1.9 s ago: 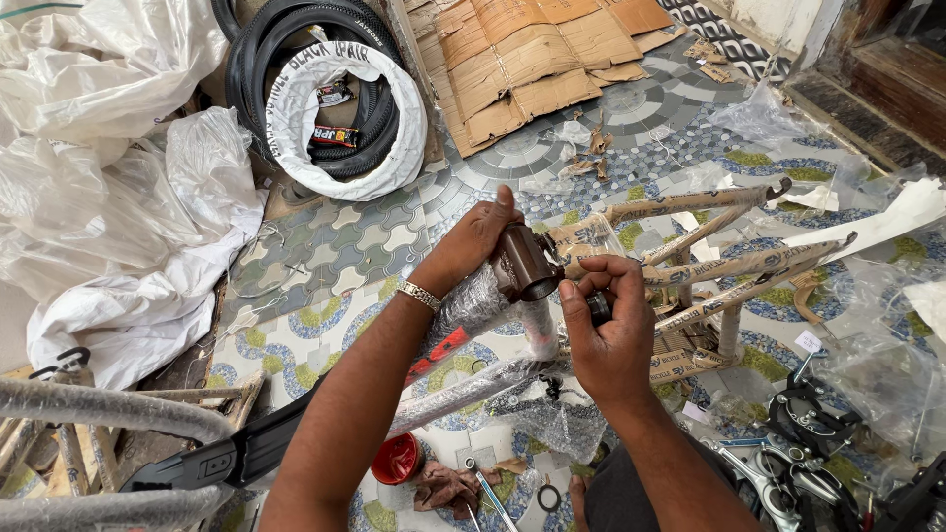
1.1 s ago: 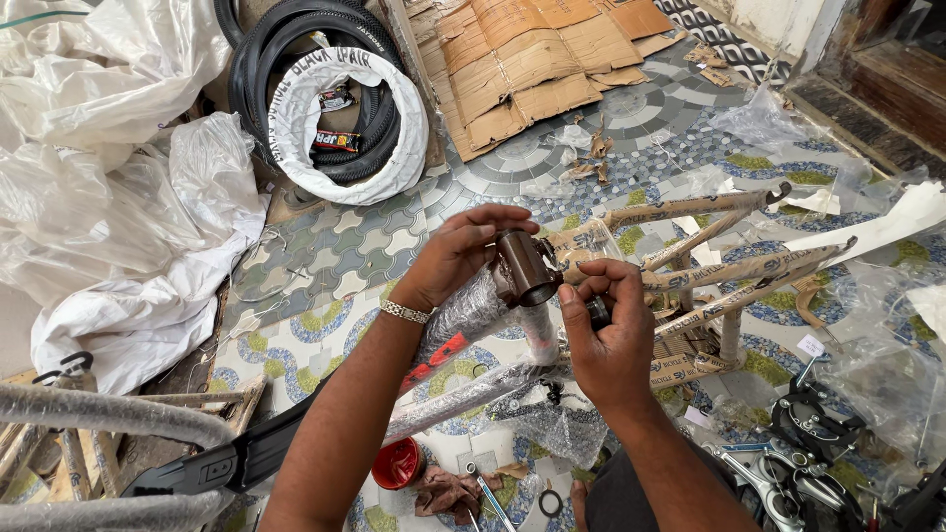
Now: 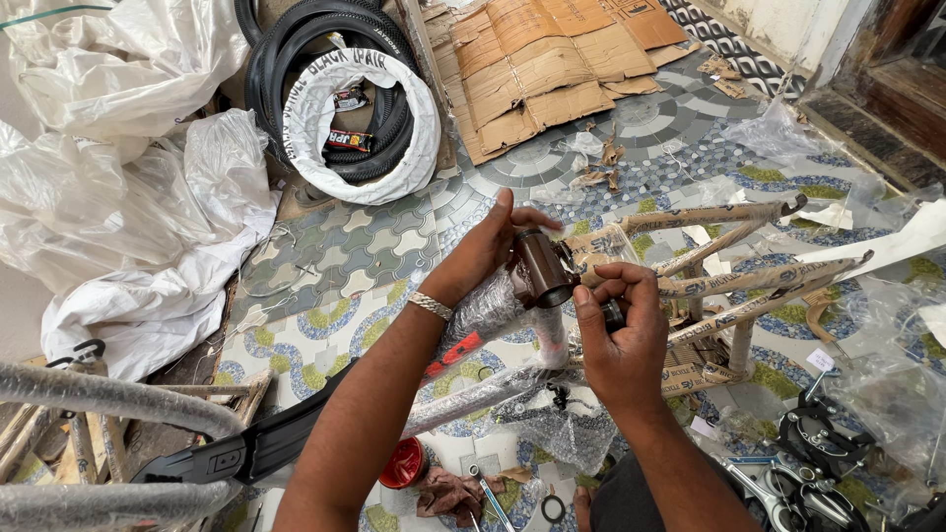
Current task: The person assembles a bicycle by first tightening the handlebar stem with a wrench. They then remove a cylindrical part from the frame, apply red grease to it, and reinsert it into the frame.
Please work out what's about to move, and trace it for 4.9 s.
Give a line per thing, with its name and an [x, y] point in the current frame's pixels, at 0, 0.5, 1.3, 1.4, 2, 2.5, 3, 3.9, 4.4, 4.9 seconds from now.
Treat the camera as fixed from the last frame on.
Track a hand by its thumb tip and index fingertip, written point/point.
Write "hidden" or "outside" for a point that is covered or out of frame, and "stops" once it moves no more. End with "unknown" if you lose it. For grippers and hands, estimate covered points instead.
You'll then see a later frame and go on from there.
black threaded bearing cup: [528, 232] [525, 234] [523, 227] [523, 228] [521, 240] [474, 214] [427, 493] hidden hidden hidden
black threaded bearing cup: [610, 313] [610, 316] [607, 315] [605, 317] [607, 317] [613, 323] [548, 476] [508, 479] outside [451, 520]
left hand: [514, 199]/[550, 229] [511, 196]/[550, 226] [536, 212]/[543, 218] [543, 207]/[540, 231] [509, 237]/[533, 232] [446, 188]/[479, 194] [426, 513]/[441, 477] [460, 495]/[449, 471] unknown
right hand: [580, 292]/[599, 275] [577, 294]/[596, 277] [574, 296]/[593, 277] [574, 295]/[593, 277] [575, 298]/[595, 276] [583, 301]/[601, 281] [543, 476]/[552, 454] [512, 471]/[513, 456] [496, 531]/[496, 512] [461, 518]/[462, 499]

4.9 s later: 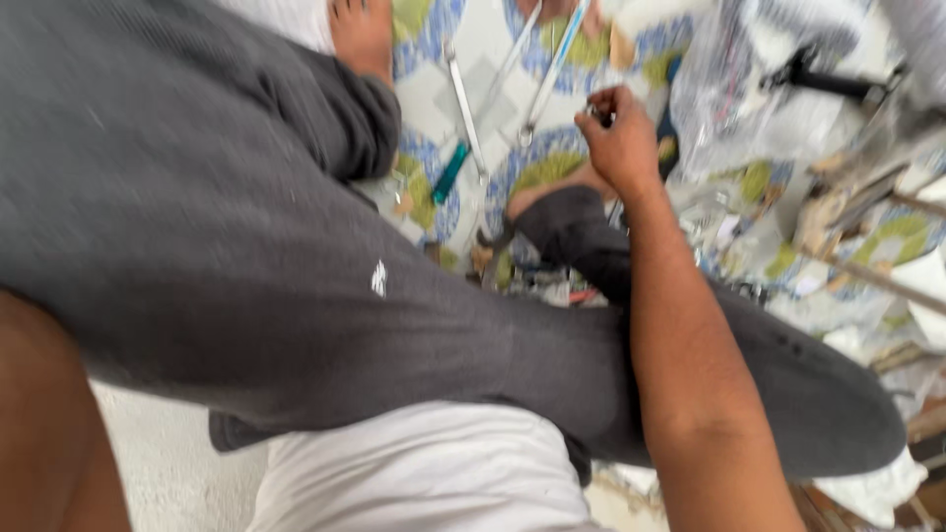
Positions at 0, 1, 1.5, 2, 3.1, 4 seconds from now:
black threaded bearing cup: hidden hidden hidden [780, 150] hidden [740, 187]
black threaded bearing cup: [605, 117] hidden hidden [691, 189] [691, 189] hidden
red grease tub: hidden outside [623, 97] [921, 262] [776, 232] [667, 205]
right hand: [576, 117]/[594, 104] outside [642, 126]/[642, 133] [851, 279]/[828, 278] [761, 267]/[739, 270] [602, 232]/[642, 203]

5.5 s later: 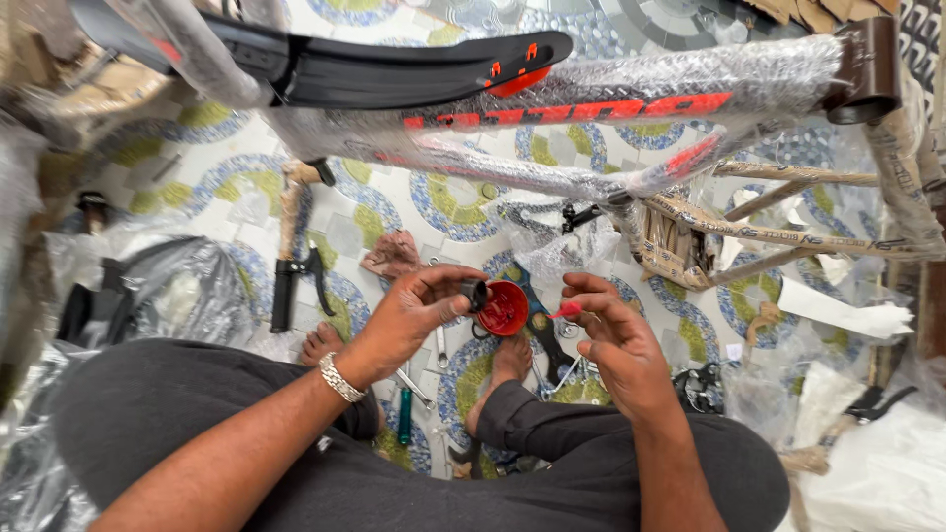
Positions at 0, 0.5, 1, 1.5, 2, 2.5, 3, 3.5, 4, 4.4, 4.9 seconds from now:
black threaded bearing cup: [475, 296] [478, 308] [479, 315] [483, 325] [481, 323] [480, 320] [482, 315] [479, 312] [475, 315] [472, 318] [466, 316]
left hand: [467, 304]/[482, 278] [470, 326]/[488, 284] [468, 330]/[487, 292] [475, 344]/[496, 299] [474, 343]/[493, 298] [478, 343]/[486, 297] [473, 330]/[484, 288] [478, 339]/[493, 291] [461, 323]/[479, 280] [462, 330]/[482, 275] [463, 338]/[470, 282]
right hand: [579, 348]/[568, 309] [540, 377]/[522, 340] [536, 368]/[518, 330] [525, 362]/[499, 328] [531, 351]/[502, 329] [524, 352]/[495, 316] [526, 354]/[491, 314] [523, 355]/[491, 317] [505, 343]/[483, 318] [522, 363]/[503, 328] [486, 400]/[475, 321]

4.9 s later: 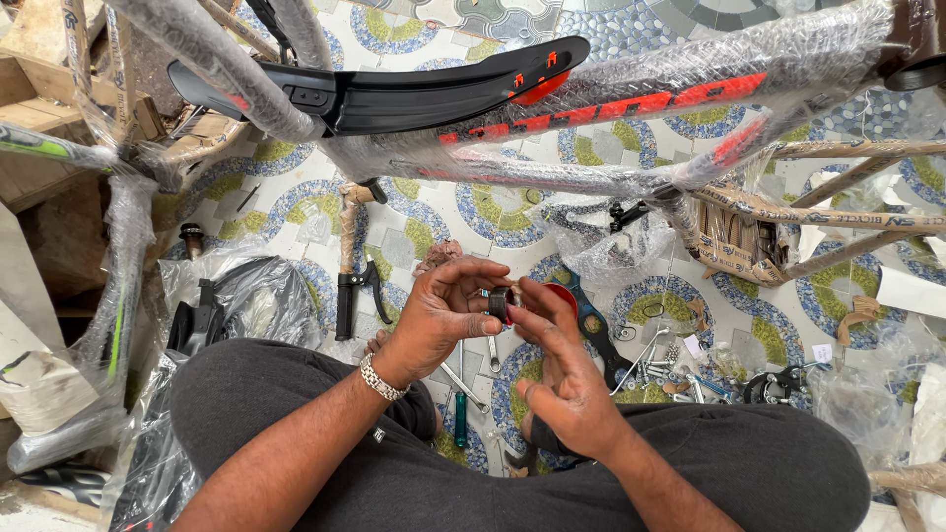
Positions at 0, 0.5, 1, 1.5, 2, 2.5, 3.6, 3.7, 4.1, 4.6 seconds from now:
black threaded bearing cup: [500, 306] [498, 301] [502, 311] [511, 313] [510, 315] [509, 298] [514, 290] [513, 285] [513, 282] [532, 308]
left hand: [498, 328]/[501, 273] [507, 327]/[493, 283] [490, 318]/[495, 287] [497, 325]/[505, 296] [495, 318]/[510, 290] [498, 311]/[508, 272] [507, 308]/[519, 280] [506, 301]/[517, 273] [501, 283]/[515, 262] [520, 318]/[533, 287]
right hand: [524, 387]/[508, 311] [568, 394]/[532, 302] [530, 404]/[522, 305] [535, 374]/[514, 322] [550, 365]/[525, 331] [580, 332]/[580, 299] [552, 324]/[552, 306] [544, 327]/[550, 296] [602, 318]/[583, 300] [589, 345]/[563, 315]

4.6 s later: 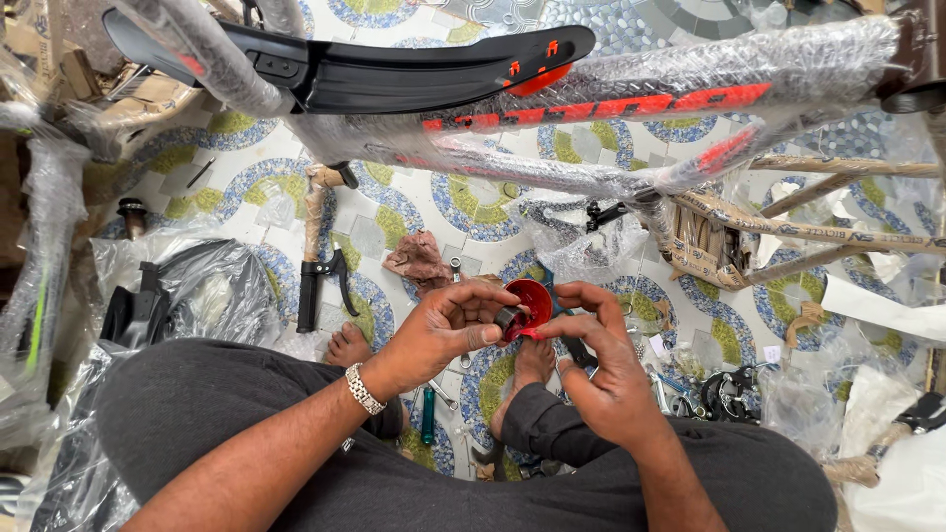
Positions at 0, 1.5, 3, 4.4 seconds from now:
left hand: [498, 333]/[512, 300] [500, 350]/[516, 304] [489, 342]/[494, 307] [492, 350]/[498, 302]
right hand: [566, 364]/[543, 333] [535, 358]/[513, 324] stops

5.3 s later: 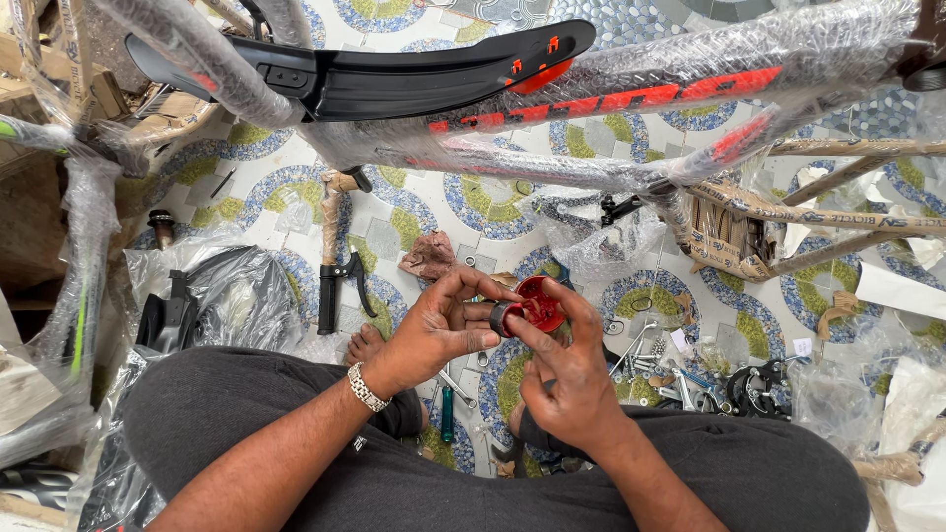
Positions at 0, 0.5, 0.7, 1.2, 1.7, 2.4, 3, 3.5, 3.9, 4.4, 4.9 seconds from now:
black threaded bearing cup: [506, 319] [492, 304] [498, 313] [493, 303] [501, 308] [501, 314] [482, 315] [479, 318] [483, 323] [492, 318] [492, 311]
left hand: [492, 338]/[492, 296] [481, 320]/[477, 286] [486, 335]/[483, 294] [492, 327]/[482, 293] [485, 320]/[485, 292] [484, 314]/[494, 295] [462, 283]/[494, 303] [463, 286]/[495, 309] [469, 295]/[496, 311] [477, 311]/[492, 281] [477, 306]/[488, 273]
right hand: [535, 368]/[511, 325] [550, 358]/[528, 323] [530, 365]/[509, 318] [545, 392]/[531, 311] [521, 384]/[529, 287] [534, 390]/[536, 288] [524, 383]/[497, 319] [522, 358]/[495, 334] [510, 360]/[489, 325] [508, 390]/[501, 329] [519, 371]/[505, 322]

